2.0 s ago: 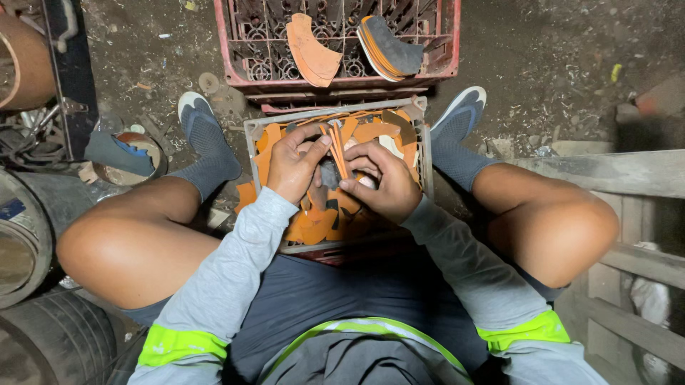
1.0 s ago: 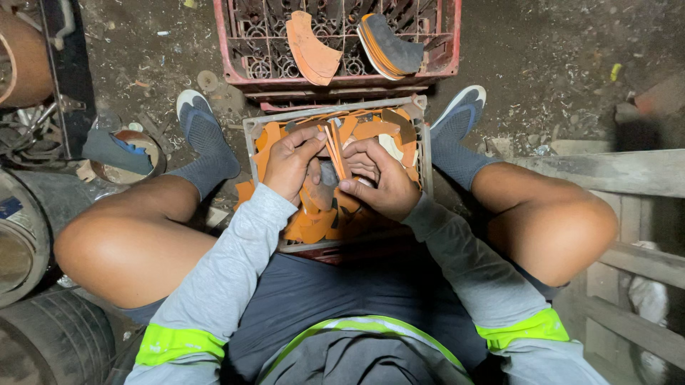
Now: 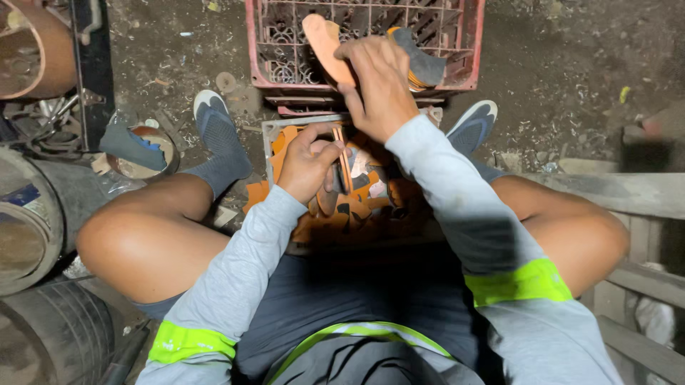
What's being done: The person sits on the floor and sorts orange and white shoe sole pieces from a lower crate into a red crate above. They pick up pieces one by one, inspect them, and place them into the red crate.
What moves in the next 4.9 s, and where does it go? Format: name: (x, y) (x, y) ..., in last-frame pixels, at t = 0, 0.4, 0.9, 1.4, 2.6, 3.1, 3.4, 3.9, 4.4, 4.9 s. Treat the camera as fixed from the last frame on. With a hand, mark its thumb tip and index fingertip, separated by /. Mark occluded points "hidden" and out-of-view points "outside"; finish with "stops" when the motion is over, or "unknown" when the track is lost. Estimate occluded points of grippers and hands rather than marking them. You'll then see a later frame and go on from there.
small bunch of orange sole pieces: (344, 158) (336, 151) (354, 155) (358, 153) (350, 161) (310, 145) (314, 146) (312, 149) (331, 158) (364, 183)
left hand: (339, 144)/(340, 130) (329, 136)/(332, 118) (343, 140)/(351, 121) (350, 144)/(351, 118) (350, 142)/(352, 127) (304, 124)/(304, 108) (312, 129)/(311, 117) (315, 133)/(309, 115) (334, 148)/(336, 131) (366, 176)/(369, 160)
right hand: (347, 87)/(345, 56) (358, 95)/(360, 72) (359, 193)/(364, 173) (362, 189)/(366, 174) (363, 191)/(362, 171) (392, 212)/(389, 211) (365, 197)/(369, 192) (321, 219)/(339, 210) (374, 195)/(376, 174) (376, 169)/(379, 156)

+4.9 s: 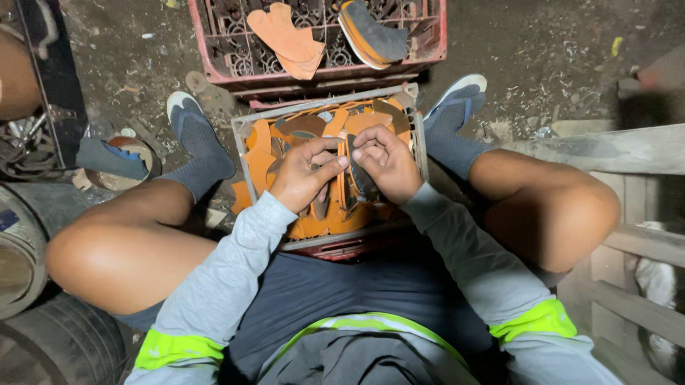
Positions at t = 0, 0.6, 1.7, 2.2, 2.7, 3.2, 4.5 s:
small bunch of orange sole pieces: (344, 169) (208, 117) (222, 127) (234, 133) (245, 145) hidden hidden
dark grey curved sole piece: (359, 171) (215, 117) hidden hidden hidden hidden hidden
dark brown curved sole piece: hidden hidden hidden (254, 155) (278, 145) (301, 134) hidden
left hand: (344, 162)/(346, 145) (193, 98)/(191, 79) (221, 113)/(210, 87) (234, 118)/(222, 95) (249, 132)/(243, 111) (269, 149)/(262, 136) (325, 151)/(321, 142)
right hand: (355, 154)/(357, 140) (338, 183)/(336, 153) (277, 201)/(258, 178) (369, 169)/(361, 146) (281, 146)/(292, 141) (324, 139)/(330, 133) (364, 139)/(357, 116)

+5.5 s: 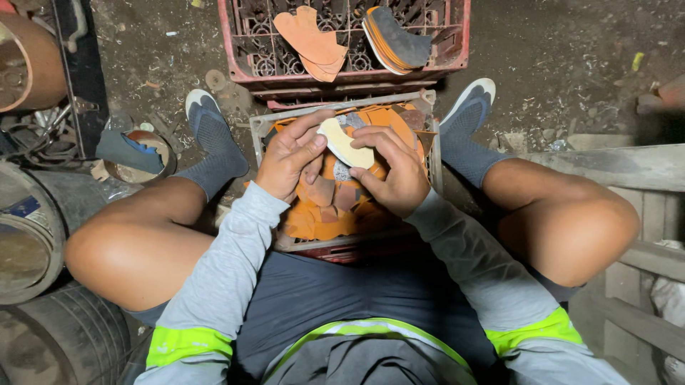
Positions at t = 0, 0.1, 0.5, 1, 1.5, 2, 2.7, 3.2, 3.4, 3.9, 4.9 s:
bunch of white curved sole pieces: (345, 145) (341, 147) (350, 148) (339, 147) (338, 151) (338, 152) (335, 148) (350, 153) (387, 80) (395, 25) (391, 24)
left hand: (321, 140)/(330, 116) (321, 135)/(331, 117) (320, 132)/(321, 134) (335, 142)/(339, 138) (322, 132)/(330, 116) (327, 134)/(330, 121) (306, 125)/(326, 110) (333, 138)/(339, 120) (326, 134)/(328, 115) (345, 151)/(350, 138) (351, 166)/(350, 164)
right hand: (354, 171)/(354, 144) (354, 175)/(354, 149) (373, 139)/(372, 137) (349, 165)/(349, 151) (351, 185)/(342, 148) (350, 187)/(340, 148) (385, 147)/(377, 139) (356, 181)/(363, 159) (397, 115)/(404, 87) (406, 55)/(415, 32) (378, 70)/(421, 30)

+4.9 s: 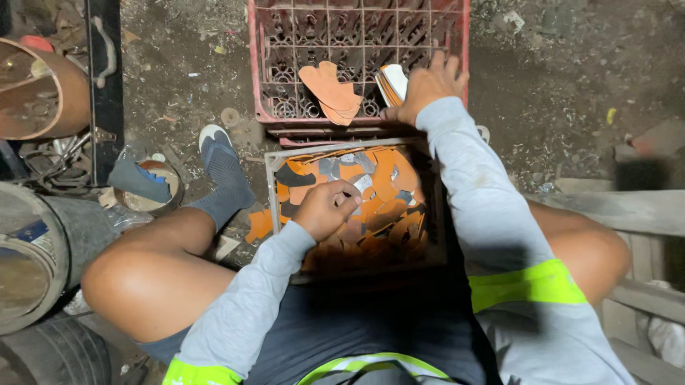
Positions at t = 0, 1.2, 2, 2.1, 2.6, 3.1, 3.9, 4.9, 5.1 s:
thick stack of grey, orange and white sole pieces: (396, 88) (388, 223) (316, 115) (299, 35) outside outside hidden outside outside
bunch of white curved sole pieces: (397, 80) (387, 206) (310, 97) (294, 13) hidden hidden hidden hidden hidden
left hand: (358, 201)/(357, 199) (378, 234)/(386, 202) (303, 165)/(272, 107) (284, 148)/(252, 102) (311, 165)/(303, 137) (317, 177)/(307, 143) (323, 172)/(317, 146) (324, 181)/(313, 152) (324, 182)/(314, 159)
right hand: (384, 118)/(422, 86) (392, 236)/(377, 234) (329, 138)/(341, 93) (311, 60)/(337, 16) outside outside outside outside outside

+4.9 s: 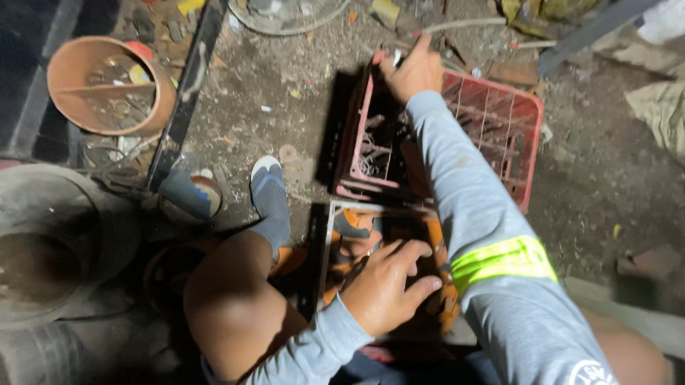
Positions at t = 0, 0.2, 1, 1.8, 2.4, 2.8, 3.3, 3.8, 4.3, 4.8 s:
thick stack of grey, orange and white sole pieces: (395, 59) (383, 69) hidden (396, 113) (396, 113) (396, 113) (396, 113) (396, 113) hidden hidden
thin bunch of orange, dark-faced sole pieces: hidden hidden hidden hidden hidden hidden hidden (421, 264) (419, 270) (415, 278)
left hand: (435, 284)/(427, 254) (434, 284)/(425, 259) (436, 283)/(426, 255) (407, 280)/(397, 269) (400, 306)/(398, 288) (350, 269)/(348, 239) (357, 250)/(351, 237) (415, 267)/(412, 263) (414, 260)/(408, 244) (407, 251)/(406, 246)
right hand: (383, 60)/(422, 35) (372, 70)/(410, 51) (384, 46)/(393, 50) (481, 291)/(489, 302) (430, 291)/(428, 268) (401, 267)/(404, 260) (374, 273)/(388, 255) (422, 293)/(428, 262) (422, 304)/(422, 268) (432, 306)/(419, 272)

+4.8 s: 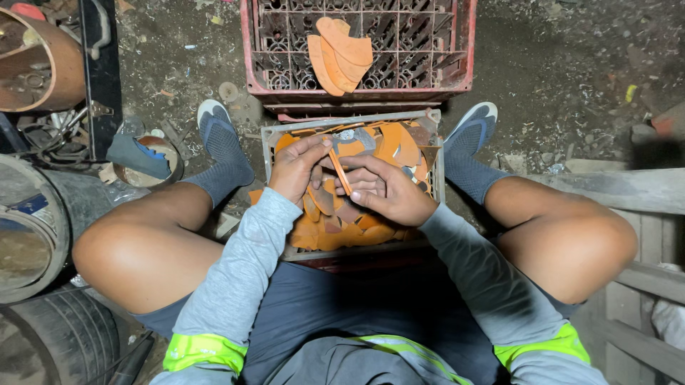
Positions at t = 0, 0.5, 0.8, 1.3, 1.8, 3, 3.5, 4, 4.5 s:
thin bunch of orange, dark-faced sole pieces: (340, 172) (337, 171) (333, 153) (326, 172) (344, 157) (207, 130) (246, 139) (272, 146) (284, 149)
left hand: (327, 145)/(333, 140) (325, 143)/(330, 139) (311, 137)/(315, 134) (322, 157)/(318, 145) (339, 147)/(332, 131) (186, 112)/(188, 95) (236, 123)/(233, 107) (270, 128)/(269, 112) (284, 132)/(281, 118)
right hand: (355, 197)/(342, 165) (357, 194)/(347, 166) (350, 214)/(351, 197) (392, 168)/(400, 161) (360, 180)/(359, 173) (341, 186)/(342, 183) (362, 183)/(354, 172) (337, 161)/(340, 139) (365, 187)/(363, 173)

